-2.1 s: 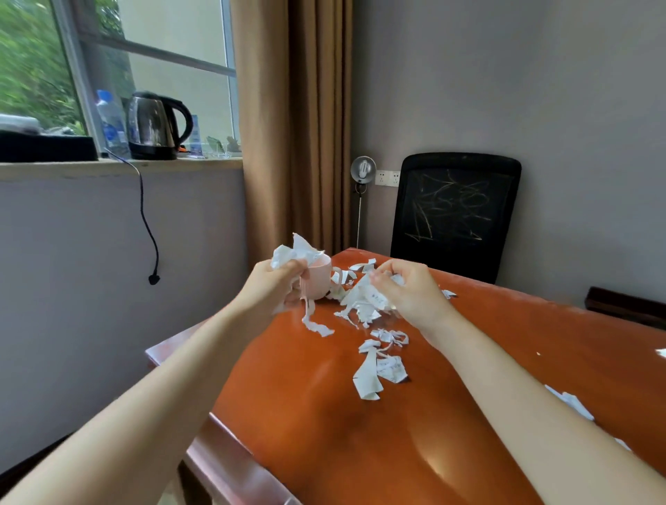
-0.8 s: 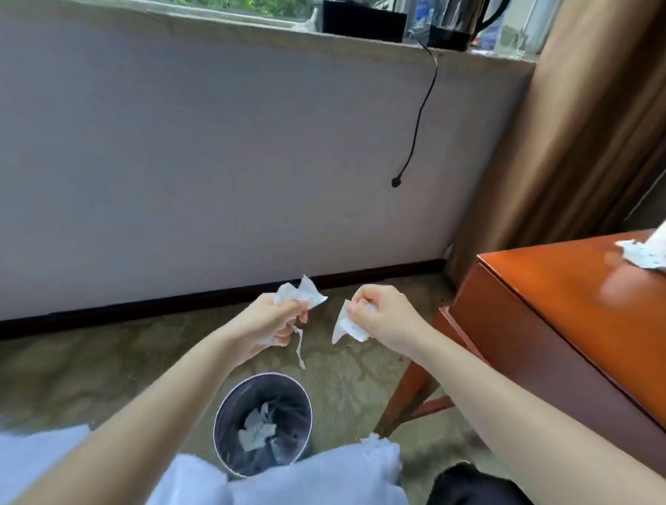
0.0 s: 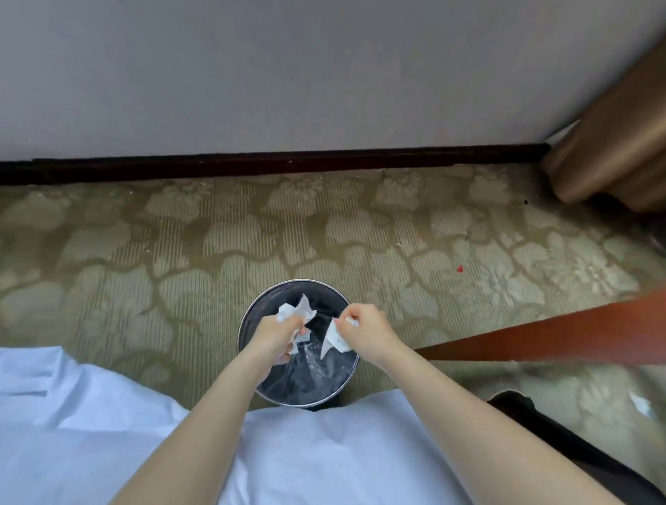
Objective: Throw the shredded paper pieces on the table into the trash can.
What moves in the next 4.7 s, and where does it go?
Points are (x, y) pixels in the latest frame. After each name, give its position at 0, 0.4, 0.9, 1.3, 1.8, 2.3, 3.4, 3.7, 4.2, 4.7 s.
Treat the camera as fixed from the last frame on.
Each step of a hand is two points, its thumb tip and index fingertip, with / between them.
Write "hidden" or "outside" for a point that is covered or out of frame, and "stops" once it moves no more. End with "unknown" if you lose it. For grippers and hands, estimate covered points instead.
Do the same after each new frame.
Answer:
bunch of white paper scraps: (336, 336) (308, 340) hidden hidden hidden hidden hidden hidden hidden hidden
left hand: (304, 316)/(302, 332) (291, 326)/(294, 325) (319, 298)/(321, 296) (430, 285)/(427, 275) unknown
right hand: (339, 317)/(339, 330) (308, 318)/(308, 328) (380, 322)/(371, 325) (513, 318)/(486, 311) unknown

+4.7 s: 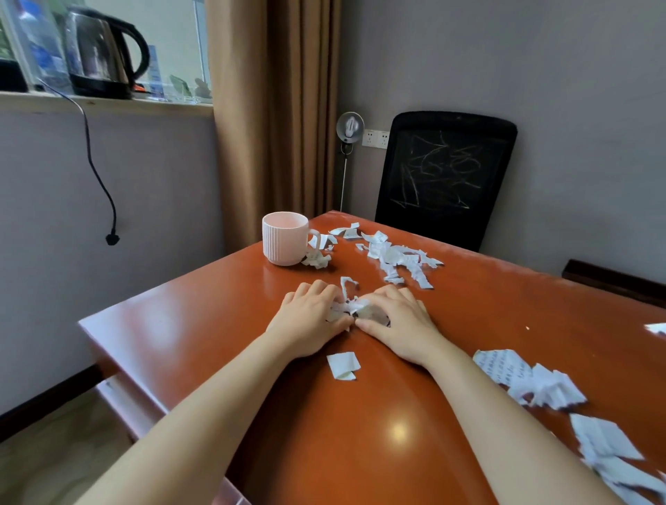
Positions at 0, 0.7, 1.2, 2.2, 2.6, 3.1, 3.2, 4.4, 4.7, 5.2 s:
bunch of thin paper shreds: (336, 310) (337, 307) (331, 297) (41, 325) outside outside outside hidden hidden hidden
bunch of torn paper pieces: (367, 310) (377, 291) (406, 276) (164, 272) outside outside outside hidden hidden hidden
left hand: (354, 313)/(345, 295) (349, 293)/(341, 317) (331, 272)/(329, 297) (24, 279)/(8, 328) outside outside outside outside outside outside/(19, 452)
right hand: (354, 315)/(353, 293) (359, 291)/(363, 302) (393, 267)/(404, 291) (135, 259)/(138, 284) outside outside outside outside outside (42, 398)/(28, 397)

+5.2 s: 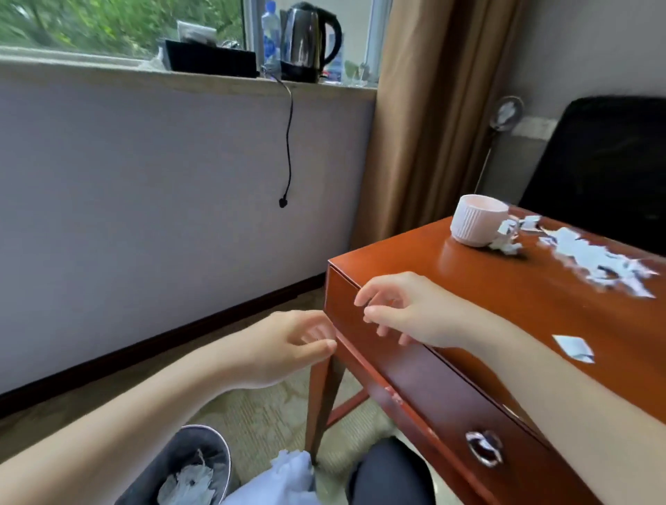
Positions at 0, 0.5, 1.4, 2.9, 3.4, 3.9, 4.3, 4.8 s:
bunch of paper scraps and strips: (506, 239) (506, 239) (506, 239) (510, 237) (551, 266) (547, 272) (567, 273) (567, 280)
large wad of paper scraps: (597, 261) (597, 261) (589, 250) (586, 257) (616, 275) (639, 283) (630, 281) (628, 279)
left hand: (338, 339)/(341, 339) (576, 366)/(535, 305) (566, 261)/(548, 228) (555, 239)/(529, 234) (574, 261)/(559, 257) (577, 287)/(536, 244) (597, 283)/(575, 254) (585, 268)/(565, 276)
right hand: (363, 305)/(349, 303) (603, 330)/(582, 321) (590, 261)/(614, 242) (590, 257)/(588, 251) (618, 271)/(632, 291) (656, 275)/(653, 291) (647, 272)/(646, 287) (648, 271)/(641, 286)

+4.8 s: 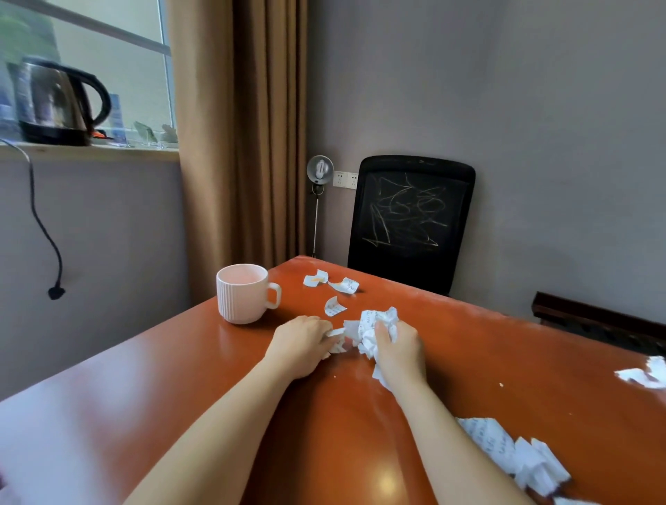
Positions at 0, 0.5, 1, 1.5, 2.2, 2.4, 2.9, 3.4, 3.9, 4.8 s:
bunch of paper scraps and strips: (335, 340) (296, 347) (224, 374) outside outside outside outside outside hidden hidden
large wad of paper scraps: (376, 330) (380, 337) (364, 356) (109, 362) outside outside outside outside hidden hidden
left hand: (338, 329)/(325, 340) (299, 324)/(296, 366) (219, 330)/(241, 365) outside outside outside outside outside outside outside
right hand: (383, 321)/(379, 339) (386, 329)/(384, 350) (371, 351)/(365, 371) (97, 333)/(113, 339) outside outside outside outside outside outside

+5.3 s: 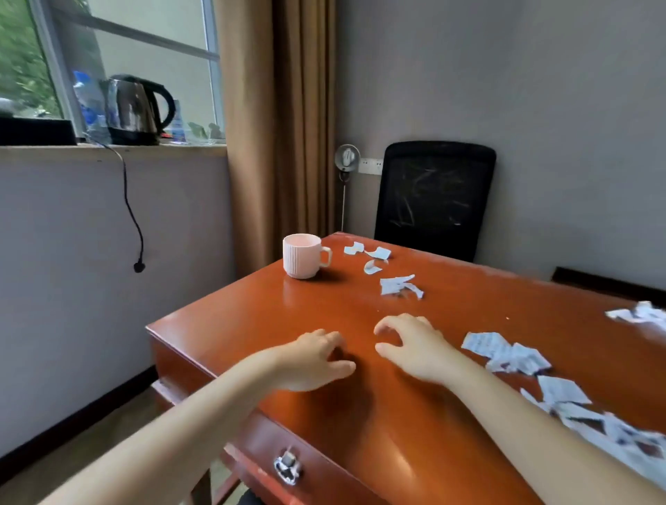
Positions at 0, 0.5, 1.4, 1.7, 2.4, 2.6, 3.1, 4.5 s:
small bunch of paper pieces: (354, 248) (354, 248) (354, 248) (362, 248) (362, 274) (371, 270) (381, 272) (292, 311)
bunch of printed paper pieces: (398, 285) (394, 284) (382, 255) (380, 256) (397, 274) (413, 267) (399, 283) (341, 316)
left hand: (357, 363)/(350, 344) (378, 296)/(373, 285) (376, 250)/(365, 234) (370, 251)/(366, 251) (381, 277)/(365, 254) (374, 262)/(352, 252) (375, 259)/(370, 260) (286, 288)/(285, 327)
right hand: (372, 340)/(369, 327) (385, 288)/(402, 267) (379, 255)/(377, 241) (383, 254)/(378, 256) (410, 265)/(401, 265) (430, 257)/(419, 266) (409, 272)/(409, 277) (350, 301)/(350, 310)

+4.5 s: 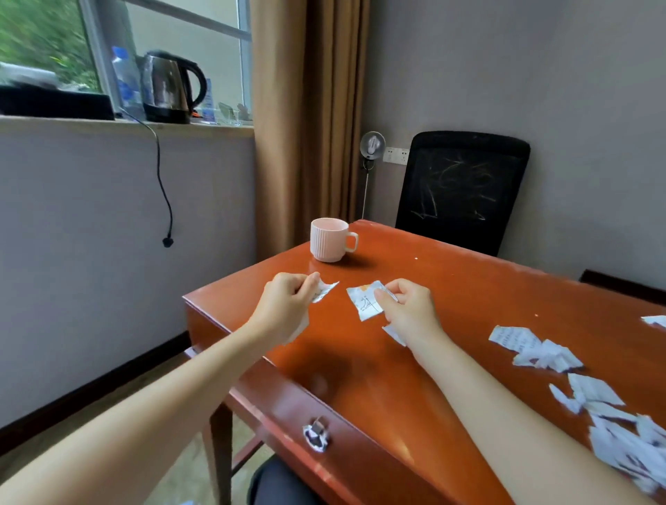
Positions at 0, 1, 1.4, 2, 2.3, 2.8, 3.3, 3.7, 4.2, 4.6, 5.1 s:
small bunch of paper pieces: (319, 292) outside outside outside hidden hidden hidden hidden hidden hidden hidden
bunch of printed paper pieces: (368, 300) (50, 465) outside outside outside hidden hidden hidden hidden hidden hidden
pile of torn notepaper: (538, 350) (538, 350) (538, 350) (538, 350) (538, 350) (538, 350) (538, 350) (538, 350) (538, 350) (583, 400) (547, 356)
left hand: (317, 269)/(314, 306) outside outside outside outside (97, 495)/outside (178, 402)/(189, 399) (355, 387)/(367, 379) (596, 453)/(554, 375) (630, 425)/(599, 345) (549, 334)/(532, 300)
right hand: (377, 286)/(377, 295) (71, 444)/(62, 456) outside outside outside (122, 469)/(116, 474) (175, 393)/(167, 397) (373, 364)/(364, 362) (621, 432)/(602, 396) (654, 446)/(646, 398) (602, 351)/(599, 328)

